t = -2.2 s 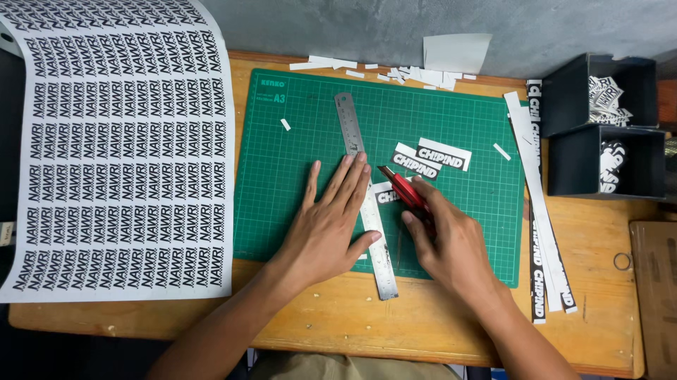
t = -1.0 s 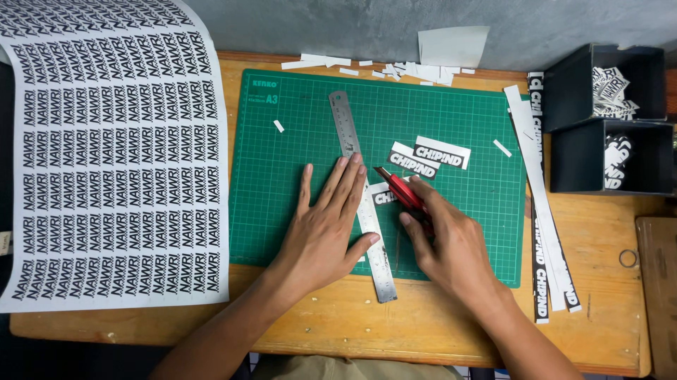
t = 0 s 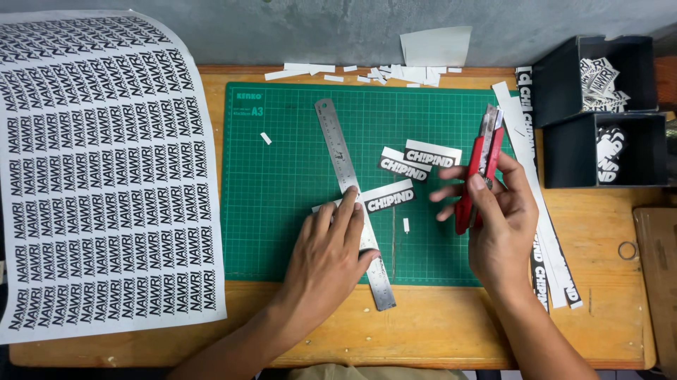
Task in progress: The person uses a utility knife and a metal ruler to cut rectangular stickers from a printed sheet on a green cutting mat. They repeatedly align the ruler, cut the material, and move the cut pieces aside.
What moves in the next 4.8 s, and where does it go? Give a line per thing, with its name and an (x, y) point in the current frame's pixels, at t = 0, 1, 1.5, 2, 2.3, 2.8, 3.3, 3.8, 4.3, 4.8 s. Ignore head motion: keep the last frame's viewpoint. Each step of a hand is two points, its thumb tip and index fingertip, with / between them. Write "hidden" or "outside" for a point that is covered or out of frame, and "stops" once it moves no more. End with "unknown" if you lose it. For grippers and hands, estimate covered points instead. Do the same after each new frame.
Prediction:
red utility knife: (481, 167) (377, 219) (375, 241) (411, 217) (389, 175) (433, 147) (434, 158) (399, 182) (400, 173) (396, 186)
CHIPIND sticker with white margin: (388, 195) (388, 195) (388, 195) (388, 195) (353, 165) (405, 149) (422, 142) (430, 137) stops
CHIPIND sticker: (334, 207) (334, 207) (334, 207) (334, 207) (334, 209) (333, 212) (332, 214) (355, 211) (378, 200) (385, 193)
left hand: (379, 251)/(359, 205) (369, 260)/(360, 225) (356, 258)/(359, 229) (346, 236)/(357, 220) (346, 232)/(356, 219) (336, 232)/(358, 216) (326, 213)/(314, 154) (332, 209)/(329, 157) (348, 212)/(336, 159) (359, 225)/(350, 179)
right hand: (474, 179)/(478, 157) (381, 245)/(377, 202) (389, 267)/(377, 220) (410, 242)/(412, 201) (361, 199)/(387, 155) (411, 166)/(435, 128) (417, 175)/(437, 140) (377, 203)/(393, 168) (385, 197)/(401, 162) (393, 205)/(396, 174)

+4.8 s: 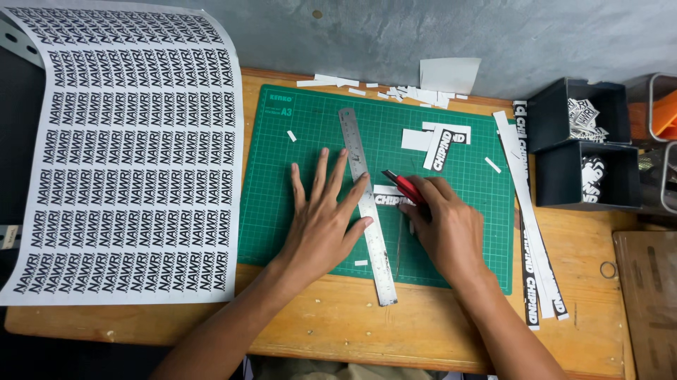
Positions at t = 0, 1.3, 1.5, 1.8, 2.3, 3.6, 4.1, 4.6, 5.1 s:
red utility knife: (406, 190) (393, 199) (395, 198) (398, 197) (400, 196) (424, 188) (452, 181) (407, 169) (400, 161)
metal ruler: (368, 207) (368, 207) (368, 207) (368, 207) (368, 207) (382, 207) (376, 201) (366, 209) (366, 215)
CHIPIND sticker: (395, 196) (336, 197) (348, 200) (348, 201) (354, 200) (406, 208) (412, 180) (389, 200) (382, 193)
left hand: (371, 221)/(367, 178) (332, 198)/(333, 155) (344, 200)/(344, 156) (345, 196)/(345, 161) (355, 198)/(352, 154) (384, 207)/(378, 194) (378, 201)/(371, 189) (363, 197)/(361, 160) (366, 188)/(376, 178)
right hand: (402, 207)/(407, 179) (378, 210)/(393, 192) (383, 210)/(396, 191) (385, 209)/(398, 192) (389, 208)/(401, 191) (412, 210)/(421, 180) (426, 186)/(445, 167) (395, 195)/(411, 160) (386, 183)/(402, 153)

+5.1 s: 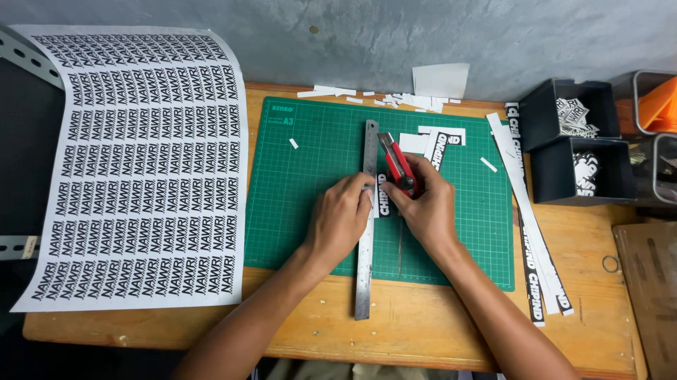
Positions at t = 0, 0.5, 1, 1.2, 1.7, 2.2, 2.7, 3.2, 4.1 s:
red utility knife: (398, 165) (396, 169) (403, 175) (405, 176) (407, 176) (408, 175) (408, 177) (408, 177) (415, 171)
left hand: (366, 191)/(375, 181) (372, 191)/(378, 175) (380, 226)/(372, 172) (381, 226)/(374, 170) (387, 234)/(375, 166) (386, 236)/(376, 167) (386, 233)/(378, 166) (387, 234)/(378, 169) (386, 241)/(377, 189)
right hand: (385, 186)/(399, 157) (386, 193)/(401, 161) (389, 194)/(406, 164) (389, 197)/(405, 167) (389, 196)/(405, 168) (391, 194)/(405, 167) (393, 193)/(407, 169) (394, 194)/(406, 170) (396, 189)/(409, 164)

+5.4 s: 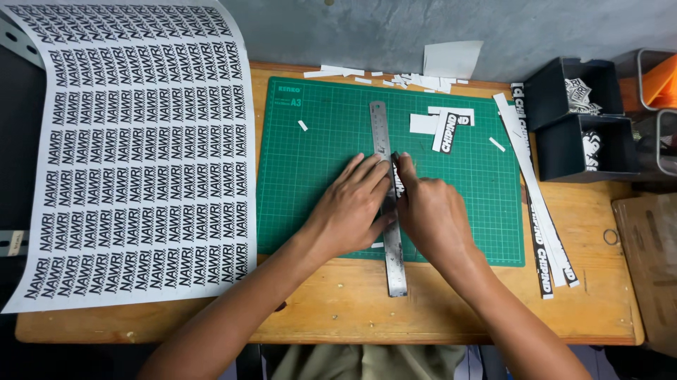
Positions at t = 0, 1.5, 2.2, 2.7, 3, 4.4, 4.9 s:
red utility knife: (399, 174) (465, 184) (427, 178) (427, 181) (441, 169) (448, 159) (454, 153)
metal ruler: (388, 198) (388, 198) (388, 198) (388, 198) (388, 198) (404, 197) (408, 199)
CHIPIND sticker with white margin: (445, 132) (445, 132) (404, 182) (404, 191) (412, 196) (420, 194) (426, 187)
left hand: (394, 223)/(387, 189) (397, 235)/(393, 179) (397, 235)/(390, 172) (399, 238)/(392, 174) (396, 241)/(390, 174) (414, 255)/(401, 182) (418, 247)/(399, 180)
right hand: (409, 198)/(403, 160) (460, 205)/(469, 181) (415, 189)/(426, 176) (412, 192)/(427, 181) (418, 185)/(436, 170) (428, 181)/(445, 160) (433, 168)/(453, 150)

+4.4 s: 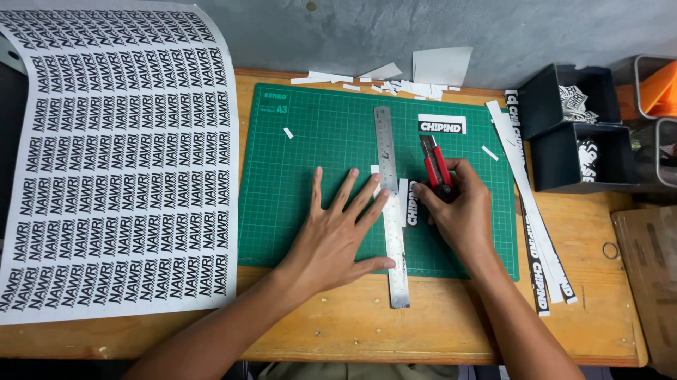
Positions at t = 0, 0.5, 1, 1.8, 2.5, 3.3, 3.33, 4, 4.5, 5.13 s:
red utility knife: (436, 167) (442, 161) (407, 119) (426, 107) (427, 88) (438, 75) (438, 75) (471, 88) (487, 78) (476, 99)
CHIPIND sticker with white margin: (381, 73) (381, 73) (381, 73) (393, 60) (392, 62) (393, 60) (393, 60) (403, 105) (394, 148) (394, 148)
small sheet of CHIPIND stickers: (441, 66) (441, 66) (441, 66) (441, 66) (441, 66) (441, 66) (441, 66) (441, 66) (443, 66) (432, 86)
left hand: (398, 268)/(386, 191) (402, 259)/(384, 189) (379, 193)/(376, 150) (391, 55)/(398, 74) (385, 59)/(394, 75) (385, 58)/(394, 76) (385, 58)/(394, 76) (402, 106)/(406, 118) (422, 108)/(414, 82) (412, 73)/(412, 77)
right hand: (416, 190)/(433, 168) (420, 176)/(441, 158) (397, 96)/(390, 110) (416, 90)/(407, 95) (419, 98)/(418, 86) (439, 87)/(436, 71) (438, 86)/(436, 71) (459, 91)/(461, 84) (467, 81)/(479, 59) (456, 99)/(467, 91)

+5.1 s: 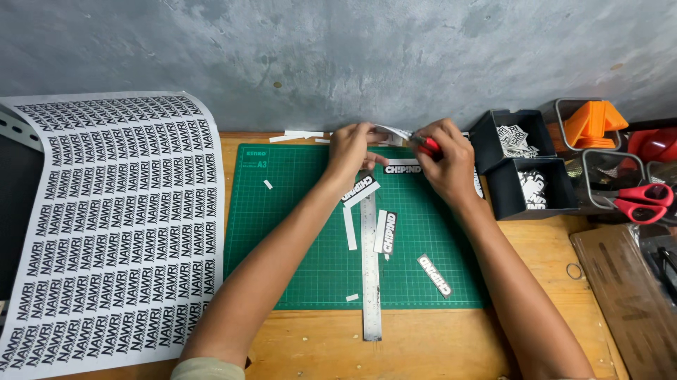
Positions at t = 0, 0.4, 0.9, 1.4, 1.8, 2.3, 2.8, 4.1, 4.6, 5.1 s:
red utility knife: (425, 144) (434, 182) (451, 206) (415, 201) (394, 225) (409, 209) (433, 213) (466, 185) (459, 185) (383, 247)
CHIPIND sticker with white margin: (385, 232) (385, 232) (385, 232) (385, 232) (382, 234) (381, 236) (386, 212) (433, 205) (427, 204) (427, 204)
CHIPIND sticker with white margin: (360, 191) (360, 191) (360, 191) (360, 191) (360, 191) (360, 191) (360, 191) (309, 198) (310, 202) (315, 208)
small sheet of CHIPIND stickers: (389, 134) (402, 153) (428, 179) (423, 176) stops
left hand: (370, 125)/(373, 128) (384, 153)/(383, 140) (384, 174)/(390, 176) (349, 220)/(351, 216) (355, 231)/(362, 215) (344, 228)/(361, 205) (336, 216)/(343, 203) (315, 222)/(317, 207) (309, 223)/(315, 197) (312, 226)/(315, 193)
right hand: (409, 144)/(416, 138) (426, 185)/(421, 180) (457, 216)/(451, 201) (409, 217)/(412, 200) (392, 239)/(384, 201) (394, 225)/(397, 209) (405, 212)/(405, 195) (453, 199)/(457, 195) (448, 196)/(461, 178) (373, 247)/(371, 218)

